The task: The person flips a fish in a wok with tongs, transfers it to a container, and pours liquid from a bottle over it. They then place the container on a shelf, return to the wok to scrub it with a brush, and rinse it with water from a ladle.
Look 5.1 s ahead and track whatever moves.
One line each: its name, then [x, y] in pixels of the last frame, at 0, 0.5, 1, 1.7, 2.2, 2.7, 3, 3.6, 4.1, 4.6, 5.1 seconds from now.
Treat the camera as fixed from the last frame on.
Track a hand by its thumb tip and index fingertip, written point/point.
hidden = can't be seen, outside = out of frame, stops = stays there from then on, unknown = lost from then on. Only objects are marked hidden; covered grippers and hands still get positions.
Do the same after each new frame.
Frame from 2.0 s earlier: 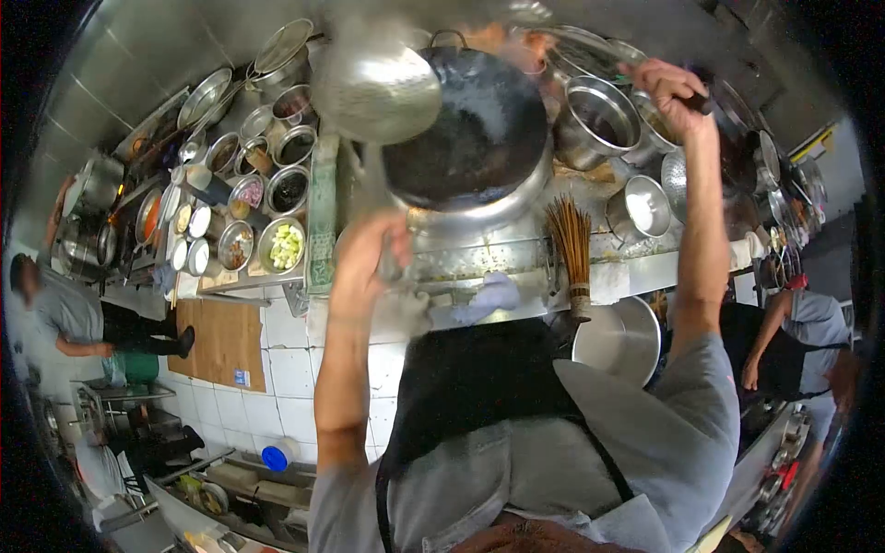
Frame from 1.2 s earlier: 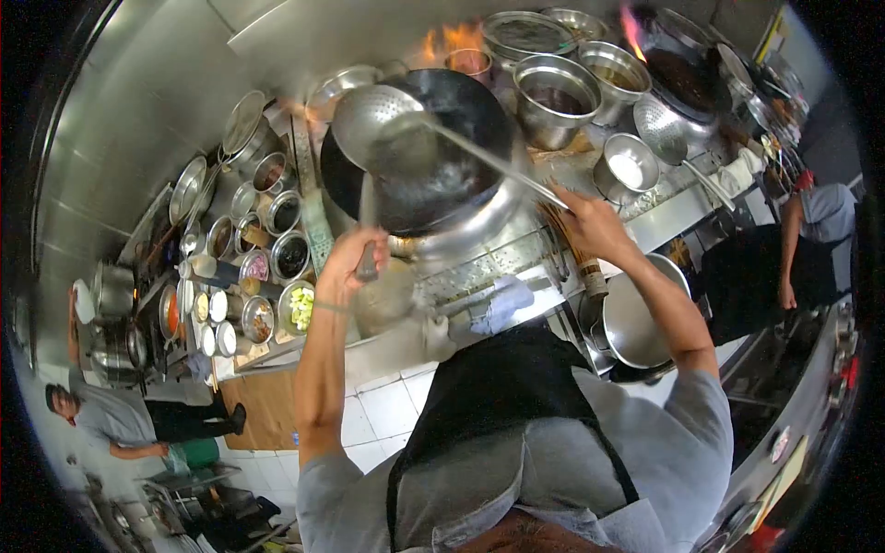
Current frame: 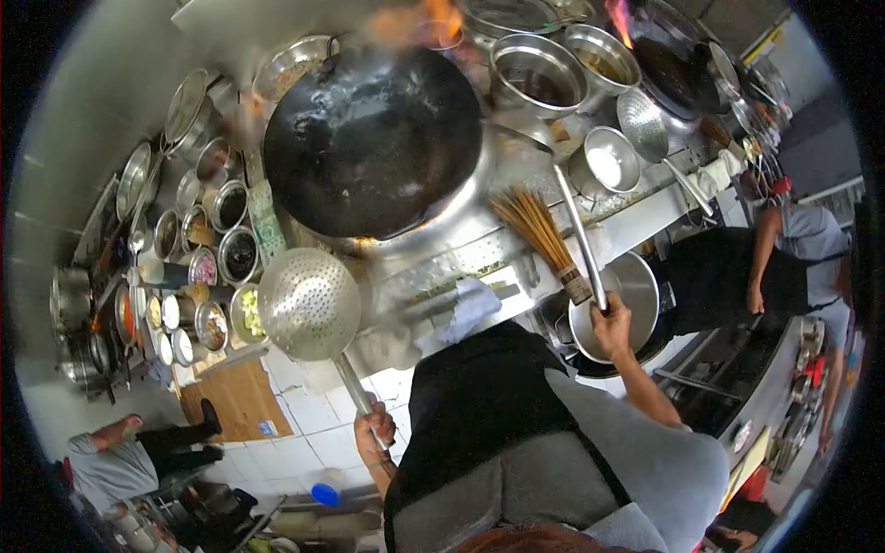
large black wok: [373, 142] [373, 142] [377, 135] [354, 148] [355, 148] [361, 142] [369, 141] stops
perforated steel skimmer: [311, 311] [329, 298] stops
long-handled steel ladle: [526, 135] [540, 165] stops
bamboo wok brush: [543, 242] [543, 242] [572, 236] [321, 149] [300, 170] [339, 212] [325, 196] [367, 146] [365, 120] [396, 76] [304, 146]
left hand: [374, 415]/[371, 404] [367, 395]/[355, 396] [441, 218]/[424, 211] [410, 232]/[399, 237] [405, 244]/[398, 230] [414, 261]/[391, 226] [401, 243]/[392, 228] [431, 226]/[422, 230] [431, 223]/[425, 226] [417, 232]/[408, 213] [409, 346]/[365, 335]
right hand: [593, 306]/[597, 302] [597, 280]/[603, 265] [586, 274]/[587, 246] [379, 162]/[382, 142] [359, 182]/[354, 163] [405, 192]/[384, 164] [377, 194]/[371, 175] [404, 153]/[407, 144] [406, 140]/[410, 135] [429, 111]/[428, 87] [353, 155]/[352, 125]

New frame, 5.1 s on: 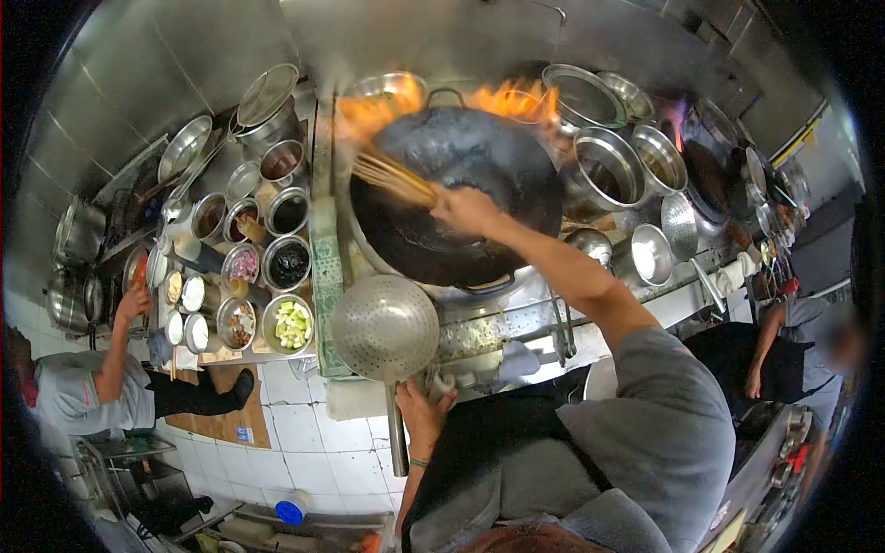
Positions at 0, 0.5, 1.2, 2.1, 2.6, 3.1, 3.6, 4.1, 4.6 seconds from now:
large black wok: [455, 196] [455, 196] [455, 196] [455, 196] [455, 196] [457, 202] [454, 198] [445, 205] [415, 202]
bamboo wok brush: [401, 181] [427, 173] [485, 233] [477, 151] [404, 200] [594, 162] [583, 232] [630, 299] [626, 296]
off-white cloth: [436, 384] [439, 381] [401, 420] [356, 437] [421, 373] [471, 291] [458, 288] [443, 304] [421, 319]
left hand: [454, 392]/[414, 374] [456, 393]/[426, 375] [387, 417]/[406, 392] [328, 441]/[372, 430] [402, 350]/[428, 339] [456, 261]/[472, 273] [457, 258]/[470, 274] [438, 280]/[448, 288] [416, 298]/[423, 303]
right hand: [443, 204]/[447, 176] [449, 214]/[455, 193] [516, 247]/[514, 228] [483, 196]/[492, 175] [437, 235]/[444, 217] [623, 209]/[627, 180] [594, 285]/[609, 254] [627, 344]/[640, 325] [623, 345]/[637, 325]

